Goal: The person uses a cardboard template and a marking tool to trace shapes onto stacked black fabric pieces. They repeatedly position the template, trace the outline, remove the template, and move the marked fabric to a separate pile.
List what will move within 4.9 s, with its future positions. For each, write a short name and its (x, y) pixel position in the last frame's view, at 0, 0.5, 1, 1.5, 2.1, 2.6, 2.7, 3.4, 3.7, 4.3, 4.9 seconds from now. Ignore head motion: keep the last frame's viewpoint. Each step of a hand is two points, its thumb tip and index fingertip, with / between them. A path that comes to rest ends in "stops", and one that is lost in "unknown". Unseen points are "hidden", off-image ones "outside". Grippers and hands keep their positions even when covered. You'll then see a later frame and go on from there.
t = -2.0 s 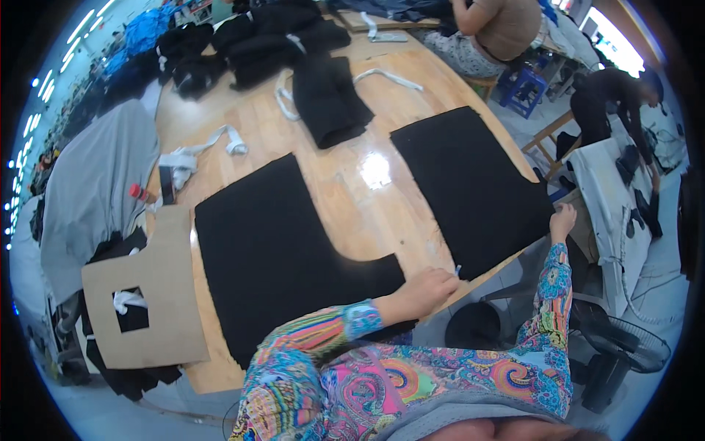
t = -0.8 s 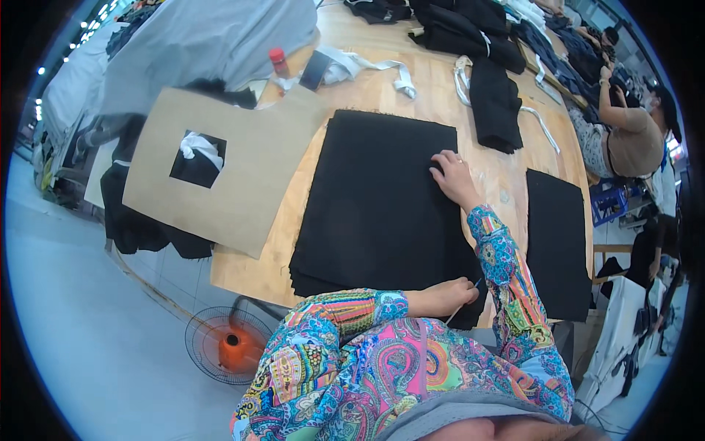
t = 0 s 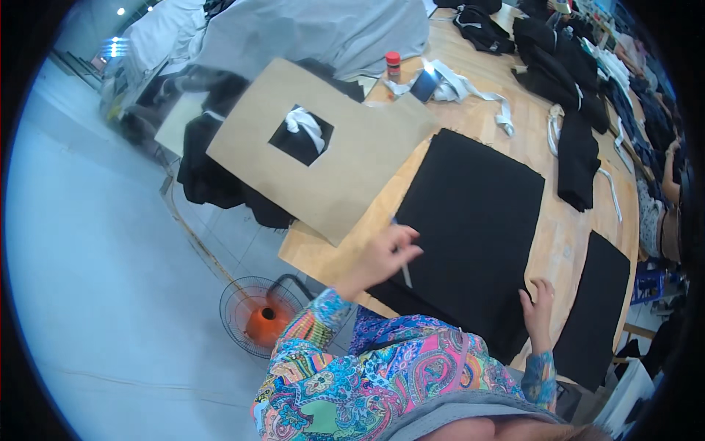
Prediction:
cardboard template with pocket cutout: (319, 149) (319, 149) (319, 149) (319, 149) (328, 144) (324, 144) (320, 130) (482, 234) stops
thin marking pen with blue tip: (402, 258) (393, 264) (394, 264) (392, 263) (275, 201) (251, 184) (243, 178) (412, 195) (415, 206) stops
left hand: (418, 257)/(406, 252) (401, 263)/(395, 258) (402, 262)/(394, 259) (398, 259)/(389, 256) (282, 190)/(271, 196) (267, 162)/(261, 173) (246, 154)/(236, 170) (425, 184)/(413, 188) (428, 198)/(418, 201) stops
right hand: (521, 296)/(530, 284) (521, 318)/(531, 315) (516, 316)/(523, 318) (545, 314)/(551, 310) (527, 302)/(540, 292) (514, 221)/(521, 205) (524, 195)/(531, 175) (540, 122)/(548, 102) (480, 151)/(486, 134) (464, 163)/(464, 148) (461, 161)/(461, 147)

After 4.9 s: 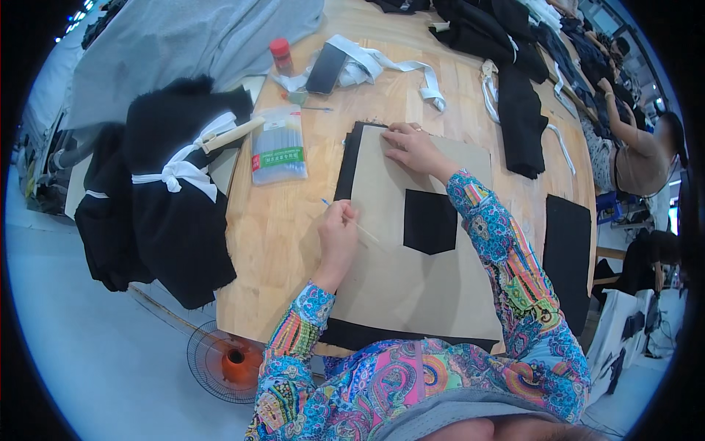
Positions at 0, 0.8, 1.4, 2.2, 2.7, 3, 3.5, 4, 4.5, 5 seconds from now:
thin marking pen with blue tip: (350, 220) (340, 301) (331, 312) (330, 311) (384, 240) (378, 240) (355, 225) (418, 187) (425, 187) (391, 183)
left hand: (354, 213)/(349, 213) (351, 294)/(341, 296) (338, 303)/(329, 309) (334, 304)/(327, 306) (387, 241)/(386, 234) (382, 235)/(379, 231) (371, 237)/(360, 229) (432, 186)/(431, 184) (437, 190)/(431, 188) (402, 181)/(398, 179)
right hand: (389, 154)/(385, 136) (384, 164)/(382, 135) (386, 169)/(384, 133) unknown

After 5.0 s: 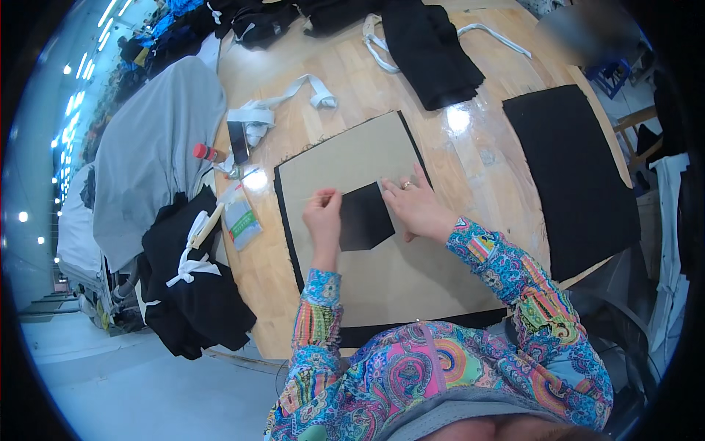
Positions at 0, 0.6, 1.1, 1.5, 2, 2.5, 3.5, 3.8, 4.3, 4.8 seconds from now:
thin marking pen with blue tip: (328, 198) (319, 205) (317, 207) (319, 205) (320, 210) (331, 254) (352, 251) (332, 253) (378, 240) (374, 240)
left hand: (336, 191)/(335, 190) (324, 199)/(324, 199) (321, 201)/(321, 200) (323, 201)/(322, 199) (326, 208)/(325, 207) (339, 248)/(338, 245) (361, 246)/(361, 245) (338, 247)/(338, 245) (389, 234)/(389, 232) (383, 237)/(383, 234)

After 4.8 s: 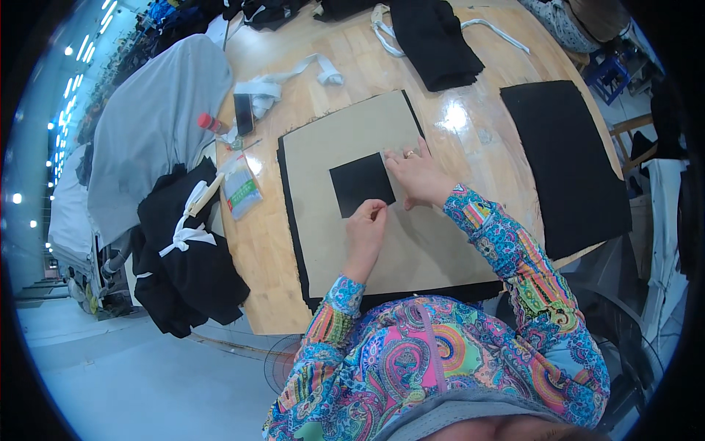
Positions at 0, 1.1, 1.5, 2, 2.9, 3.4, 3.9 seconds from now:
cardboard template with pocket cutout: (371, 201) (371, 201) (371, 201) (371, 201) (314, 193) (191, 229) (216, 227)
thin marking pen with blue tip: (372, 212) (365, 160) (367, 161) (378, 207) (254, 283) (210, 310) (330, 292)
black fabric panel: hidden hidden hidden hidden (392, 146) (392, 146) (366, 215)
left hand: (382, 208)/(381, 206) (374, 155)/(372, 154) (376, 157)/(374, 156) (385, 202)/(383, 199) (249, 263)/(242, 273) (195, 296)/(198, 301) (337, 293)/(337, 290)
right hand: (413, 205)/(391, 162) (413, 206)/(393, 164) (412, 205)/(392, 163) (412, 205)/(391, 161) (407, 197)/(410, 162) (412, 295)/(402, 274) (411, 294)/(402, 273)

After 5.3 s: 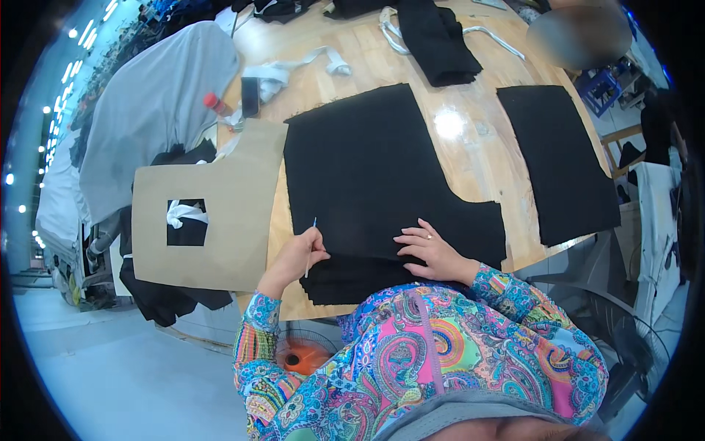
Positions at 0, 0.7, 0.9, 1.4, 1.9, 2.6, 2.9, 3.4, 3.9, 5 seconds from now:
thin marking pen with blue tip: (311, 247) (264, 186) (195, 227) (448, 12) (551, 168) (531, 246) (447, 221) (325, 246) (480, 250) (482, 242)
black fabric panel: (372, 182) (368, 163) (550, 189) (527, 99) (566, 133) (553, 156) (549, 158) (563, 156) stops
black fabric panel: hidden (378, 177) (378, 177) (378, 177) (378, 177) (378, 177) (378, 177) (378, 177) (361, 189) (362, 190)
left hand: (322, 253)/(315, 250) (285, 191)/(280, 198) (278, 203)/(248, 228) (469, 13)/(460, 16) (549, 184)/(550, 185) (531, 248)/(533, 246) (462, 212)/(458, 206) (342, 239)/(337, 240) (472, 267)/(476, 260) (481, 257)/(479, 253)
right hand: (408, 269)/(402, 256) (482, 217)/(477, 202) (621, 220)/(624, 215) (632, 83)/(627, 75) (642, 158)/(637, 147) (610, 195)/(616, 189) (550, 164)/(562, 155) (488, 155)/(491, 142) (410, 116)/(415, 111) (408, 114)/(413, 110)

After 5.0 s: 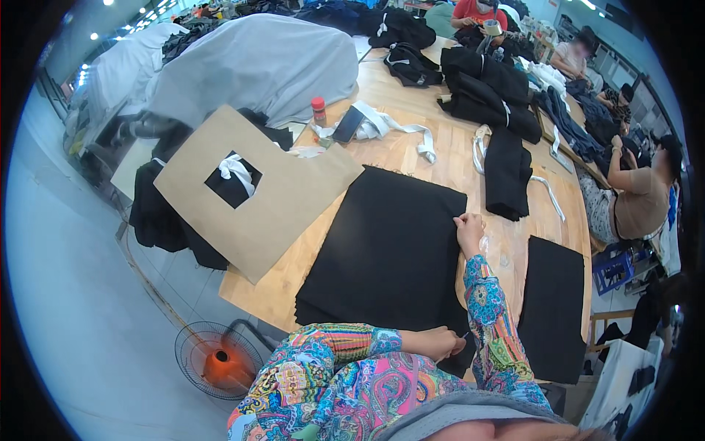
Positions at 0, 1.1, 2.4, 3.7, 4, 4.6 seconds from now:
cardboard template with pocket cutout: (253, 190) (253, 190) (249, 191) (412, 268) (412, 265) (412, 261)
thin marking pen with blue tip: (457, 343) hidden (197, 245) (343, 250) stops
left hand: (449, 355)/(450, 351) (340, 263)/(332, 259) (209, 223)/(201, 232) (355, 249)/(348, 244) stops
right hand: (455, 219)/(460, 218) (432, 247)/(445, 224) (400, 274)/(414, 246) (382, 208)/(394, 184) (370, 205)/(382, 184) unknown

